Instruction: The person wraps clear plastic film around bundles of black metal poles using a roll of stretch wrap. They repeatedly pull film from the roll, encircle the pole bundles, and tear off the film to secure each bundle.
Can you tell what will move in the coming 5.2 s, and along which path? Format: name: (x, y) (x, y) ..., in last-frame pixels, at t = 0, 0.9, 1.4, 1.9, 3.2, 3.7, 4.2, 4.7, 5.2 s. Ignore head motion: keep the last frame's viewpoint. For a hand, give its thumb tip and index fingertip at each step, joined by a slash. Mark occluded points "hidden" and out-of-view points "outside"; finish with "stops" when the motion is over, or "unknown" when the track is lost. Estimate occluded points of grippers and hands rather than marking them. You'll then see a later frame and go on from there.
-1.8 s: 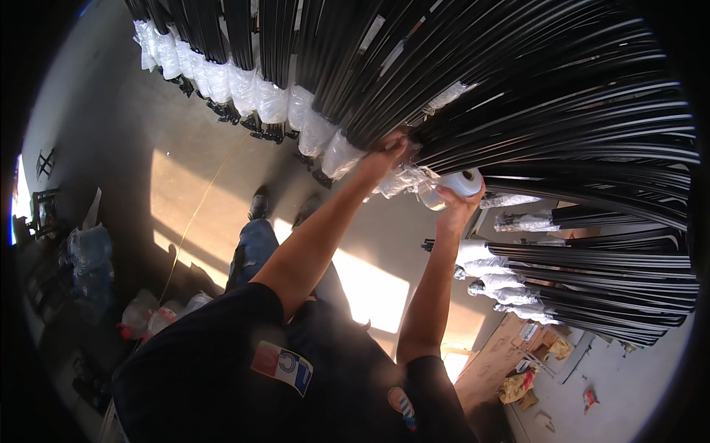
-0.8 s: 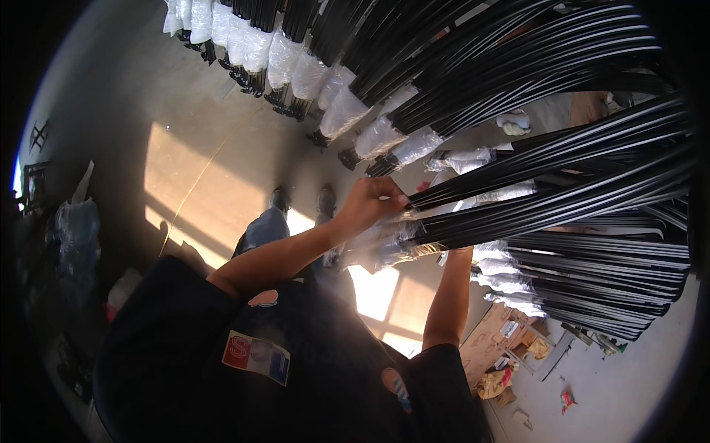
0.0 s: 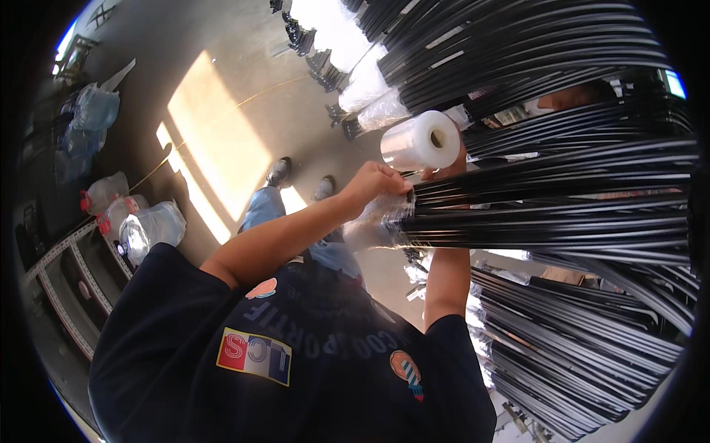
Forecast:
roll of clear stretch wrap: (419, 142) (427, 159) (435, 157) (439, 155) (450, 263) (453, 277) (439, 215) (425, 168) (424, 173)
bundle of black metal poles: (532, 202) (570, 203) (579, 209) (578, 209) (547, 187) (536, 186) (510, 168) (509, 220) (511, 244)
left hand: (407, 187)/(405, 192) (418, 192)/(409, 137) (428, 188)/(415, 137) (432, 185)/(418, 136) (411, 292)/(417, 260) (470, 231)/(472, 166) (440, 212)/(453, 170) (378, 181)/(373, 138) (407, 196)/(432, 167)
right hand: (424, 178)/(437, 136) (454, 256)/(452, 248) (451, 239)/(450, 197) (456, 231)/(432, 206) (439, 262)/(458, 257) (443, 273)/(460, 257) (445, 180)/(448, 162) (447, 186)/(440, 171) (434, 245)/(455, 235)

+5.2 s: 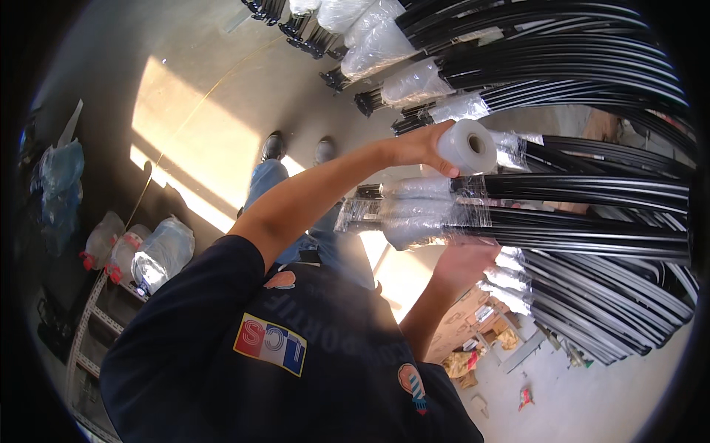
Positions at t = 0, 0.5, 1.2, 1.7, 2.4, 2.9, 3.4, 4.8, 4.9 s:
roll of clear stretch wrap: (467, 147) (432, 136) (465, 270) (480, 261) (403, 122) (433, 131) (390, 209) (429, 270) (438, 266)
bundle of black metal poles: (555, 210) (559, 223) (575, 205) (517, 148) (519, 153) (538, 186) (539, 195) (539, 195) (545, 201)
left hand: (458, 179)/(470, 136) (416, 135)/(437, 132) (454, 286)/(471, 234) (505, 218)/(513, 149) (418, 158)/(417, 116) (438, 170)/(425, 117) (378, 237)/(385, 180) (404, 298)/(416, 255) (392, 235)/(393, 208)
right hand: (494, 230)/(506, 210) (469, 221)/(500, 225) (443, 284)/(474, 245) (476, 276)/(498, 243) (444, 141)/(441, 122) (439, 198)/(492, 205) (422, 238)/(460, 221) (441, 289)/(438, 250) (456, 277)/(450, 247)

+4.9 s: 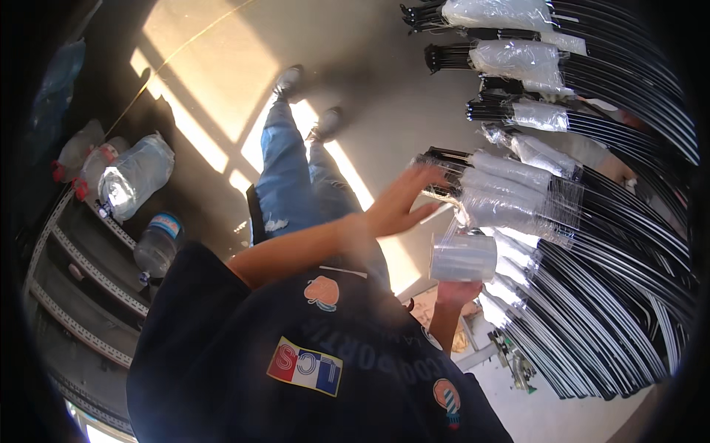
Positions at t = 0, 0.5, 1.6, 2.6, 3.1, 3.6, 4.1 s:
roll of clear stretch wrap: (463, 257) (466, 252) (471, 226) (526, 197) (544, 186) (499, 204) (541, 129)
bundle of black metal poles: (605, 227) (619, 225) (626, 239) (620, 211) (620, 227) (640, 250) (640, 250)
left hand: (434, 210)/(445, 178) (431, 163)/(429, 166) (441, 255)/(481, 198) (540, 141)/(551, 115) (549, 165)/(551, 132) (465, 257)/(511, 172) (522, 179)/(544, 97)
right hand: (482, 275)/(479, 241) (489, 266)/(481, 234) (564, 258)/(552, 231) (531, 156)/(527, 133) (541, 181)/(549, 182) (490, 227)/(510, 177) (524, 107)/(488, 67)

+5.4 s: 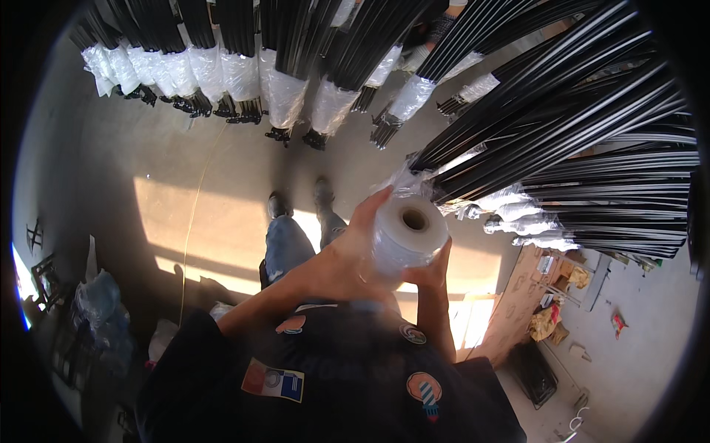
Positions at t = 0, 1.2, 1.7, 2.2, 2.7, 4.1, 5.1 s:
roll of clear stretch wrap: (407, 233) (418, 115) (485, 171) (345, 304) (408, 314) (426, 36) (385, 11)
bundle of black metal poles: (527, 127) (527, 127) (522, 100) (529, 112) (544, 83) (513, 94) (513, 94)
bundle of black metal poles: (377, 39) (377, 39) (377, 39) (377, 39) (377, 39) outside outside
left hand: (401, 289)/(386, 185) (422, 141)/(432, 91) (416, 132)/(433, 127) (388, 163)/(402, 153) (404, 152)/(413, 117) (376, 19)/outside (318, 9)/outside
right hand: (395, 270)/(405, 207) (416, 169)/(411, 142) (458, 161)/(487, 148) (372, 345)/(334, 260) (405, 343)/(385, 282) (456, 55)/(439, 12) (417, 40)/outside

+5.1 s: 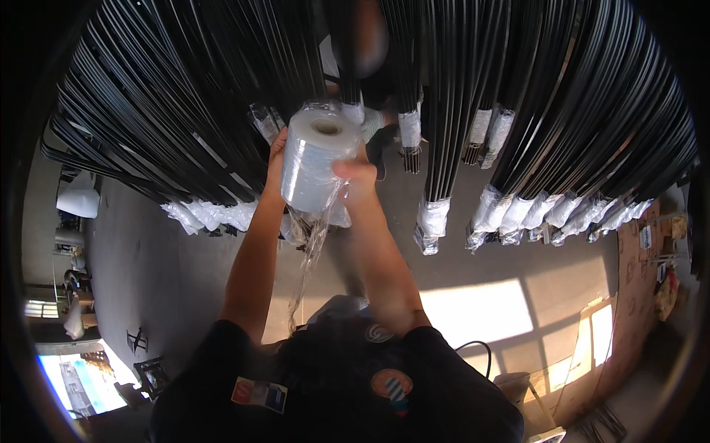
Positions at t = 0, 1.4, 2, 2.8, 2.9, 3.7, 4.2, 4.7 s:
roll of clear stretch wrap: (319, 157) (424, 150) (406, 146) (384, 141) (377, 149) (374, 149) (377, 144) (370, 153)
bundle of black metal poles: (294, 66) (370, 114) (389, 118) (404, 129) (401, 133) (364, 157) (396, 147) (388, 145)
left hand: (310, 148)/(301, 130) (368, 186)/(358, 166) (385, 194)/(379, 188) (380, 175)/(360, 153) (378, 180)/(353, 149) (382, 172)/(370, 137) (384, 167)/(374, 133) (379, 175)/(364, 141)
right hand: (338, 169)/(321, 120) (406, 153)/(434, 141) (400, 145)/(421, 133) (395, 142)/(398, 122) (394, 141)/(396, 123) (376, 199)/(356, 185) (393, 174)/(381, 163) (406, 171)/(391, 170)

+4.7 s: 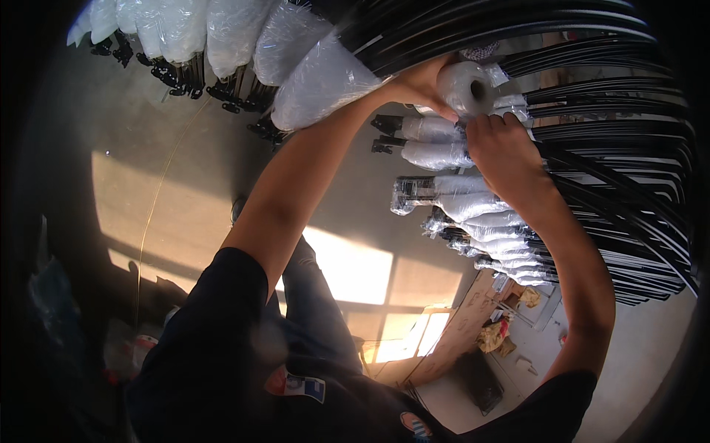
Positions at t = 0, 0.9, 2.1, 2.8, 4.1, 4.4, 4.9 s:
roll of clear stretch wrap: (466, 89) (410, 103) (429, 217) (423, 93) (385, 101) (365, 162) (369, 197)
bundle of black metal poles: (577, 161) (586, 167) (555, 152) (544, 161) (542, 194) (535, 170) (534, 150)
left hand: (454, 121)/(467, 68) (384, 109)/(415, 82) (457, 163)/(463, 126) (423, 170)/(441, 133) (370, 104)/(376, 60) (357, 175)/(365, 118) (386, 185)/(406, 123)
right hand: (496, 153)/(487, 137) (490, 142)/(486, 132) (454, 235)/(455, 197) (444, 116)/(453, 87) (453, 180)/(465, 142) (445, 159)/(456, 138) (370, 217)/(396, 169)

